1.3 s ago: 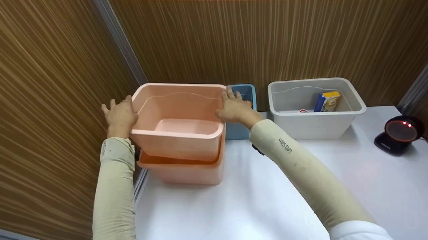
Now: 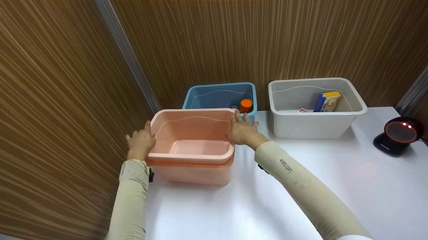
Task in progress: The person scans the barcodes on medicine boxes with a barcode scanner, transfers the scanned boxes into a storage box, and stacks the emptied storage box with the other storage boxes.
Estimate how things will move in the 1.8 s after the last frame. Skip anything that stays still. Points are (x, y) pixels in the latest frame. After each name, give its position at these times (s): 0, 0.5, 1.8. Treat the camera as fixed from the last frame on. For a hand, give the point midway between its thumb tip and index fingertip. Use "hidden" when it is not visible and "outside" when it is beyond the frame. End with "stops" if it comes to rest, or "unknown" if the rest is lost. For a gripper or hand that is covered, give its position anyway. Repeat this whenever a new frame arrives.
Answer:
left hand: (155, 126) (156, 130) (163, 129)

